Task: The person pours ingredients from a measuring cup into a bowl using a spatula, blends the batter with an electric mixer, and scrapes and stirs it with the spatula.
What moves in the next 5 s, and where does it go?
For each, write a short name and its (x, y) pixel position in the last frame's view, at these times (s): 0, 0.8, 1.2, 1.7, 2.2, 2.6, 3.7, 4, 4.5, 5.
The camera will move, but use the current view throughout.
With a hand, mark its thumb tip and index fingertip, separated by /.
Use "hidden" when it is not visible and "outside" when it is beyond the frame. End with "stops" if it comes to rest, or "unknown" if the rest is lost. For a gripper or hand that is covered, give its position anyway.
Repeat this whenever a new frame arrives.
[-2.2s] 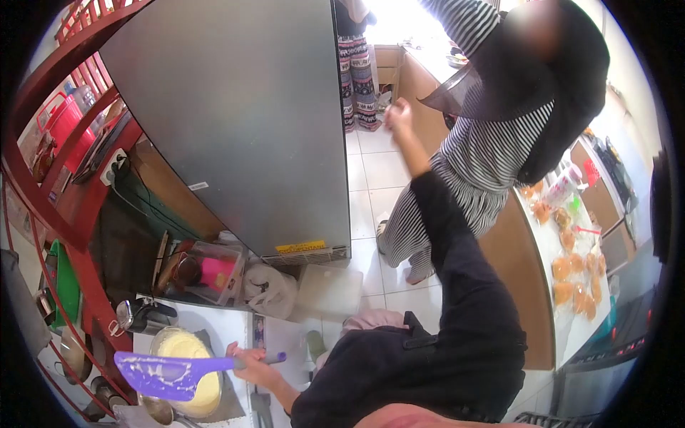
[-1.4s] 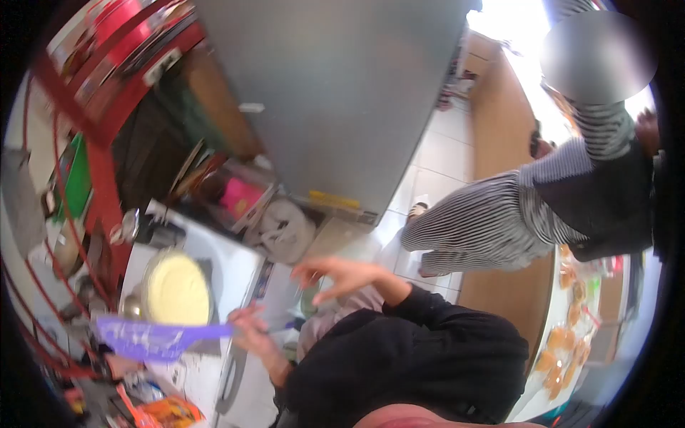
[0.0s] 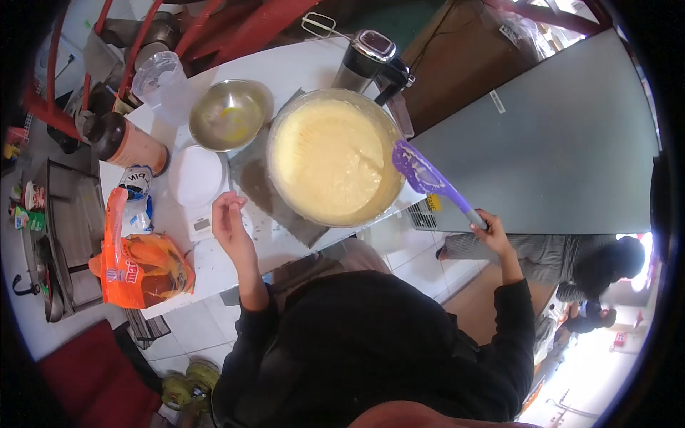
purple spatula with grey handle: (441, 185) (436, 192) (413, 109) (379, 113) (404, 186) (376, 224) (281, 115) (322, 88) (386, 102) (417, 178)
left hand: (233, 202)/(235, 194) (241, 202)/(241, 193) (267, 181)/(266, 168) (279, 185)/(273, 173) (280, 185)/(276, 173) (281, 187)/(274, 174) (291, 201)/(280, 182) (296, 202)/(284, 185) stops
right hand: (470, 225)/(470, 216) (476, 230)/(476, 223) (479, 140)/(470, 114) (454, 115)/(423, 96) (446, 208)/(437, 187) (398, 256)/(403, 241) (292, 74)/(281, 117) (355, 34)/(329, 82) (444, 92)/(404, 92) (439, 219)/(428, 200)

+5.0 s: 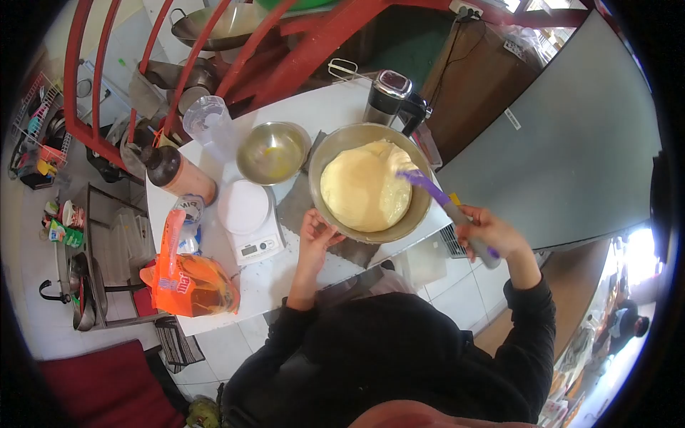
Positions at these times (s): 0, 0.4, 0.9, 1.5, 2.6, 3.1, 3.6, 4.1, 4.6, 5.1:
purple spatula with grey handle: (439, 196) (414, 233) (452, 254) (466, 194) (485, 198) (455, 188) (499, 188) (458, 146) (469, 186) (467, 176)
left hand: (335, 225)/(325, 215) (334, 223)/(335, 229) stops
right hand: (461, 229)/(451, 215) (448, 274)/(442, 247) (501, 285)/(483, 264) (505, 235)/(500, 215) (525, 232)/(517, 209) (493, 217)/(480, 200) (540, 212)/(533, 202) (500, 158)/(496, 149) (507, 195)/(505, 185) (503, 188)/(502, 179)

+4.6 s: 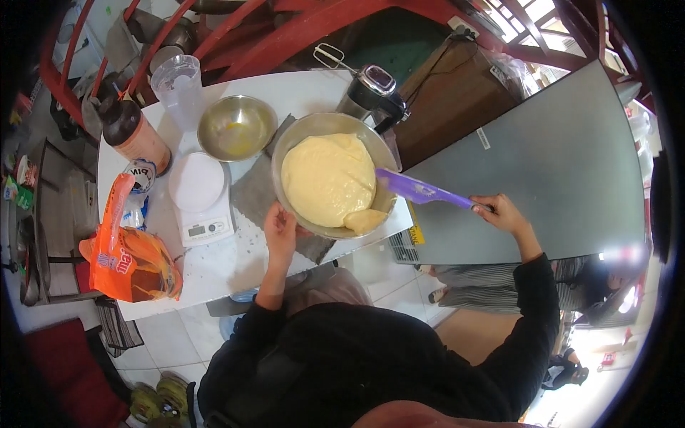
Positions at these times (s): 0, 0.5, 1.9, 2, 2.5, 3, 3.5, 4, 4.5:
purple spatula with grey handle: (437, 194) (439, 183) (393, 219) (403, 216) (431, 248) (448, 255) (449, 244) (438, 281) (354, 271)
large metal mixing bowl of batter: (334, 175) (335, 175) (341, 174) (342, 171) (344, 173) stops
left hand: (291, 208)/(290, 216) (291, 211)/(290, 217) (293, 214)/(288, 201) (294, 206)/(288, 195) (292, 210)/(289, 200) (297, 210)/(294, 205) (295, 210)/(294, 207) (295, 219)/(294, 212) (296, 220)/(294, 206)
right hand: (475, 208)/(473, 198) (474, 201)/(473, 192) (445, 232)/(444, 228) (441, 216)/(439, 208) (440, 220)/(442, 208) (452, 252)/(454, 235) (437, 283)/(429, 256) (437, 326)/(413, 299) (343, 309)/(321, 288)

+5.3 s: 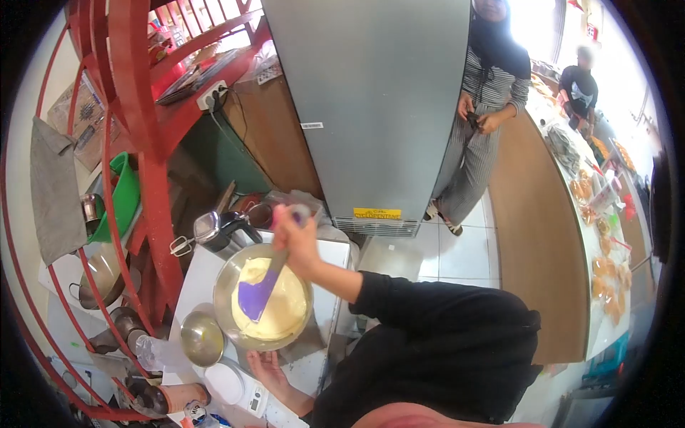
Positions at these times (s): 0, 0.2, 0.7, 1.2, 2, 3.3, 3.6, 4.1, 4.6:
purple spatula with grey handle: (268, 280) (307, 278) (313, 283) (307, 290) (345, 269) (406, 264) (484, 238) (528, 228) (523, 192)
left hand: (253, 352)/(250, 346) (253, 352)/(251, 347) (253, 348)/(248, 344) (253, 351)/(248, 347) (253, 346)/(247, 341) (255, 341)/(252, 338) (289, 325)/(282, 324) (555, 255)/(550, 243) (538, 200)/(535, 204)
right hand: (279, 208)/(283, 222) (349, 212)/(344, 229) (360, 250)/(359, 243) (350, 284)/(323, 282) (389, 239)/(354, 255) (431, 270)/(425, 267) (504, 254)/(501, 242) (546, 255)/(539, 264) (570, 175)/(577, 170)

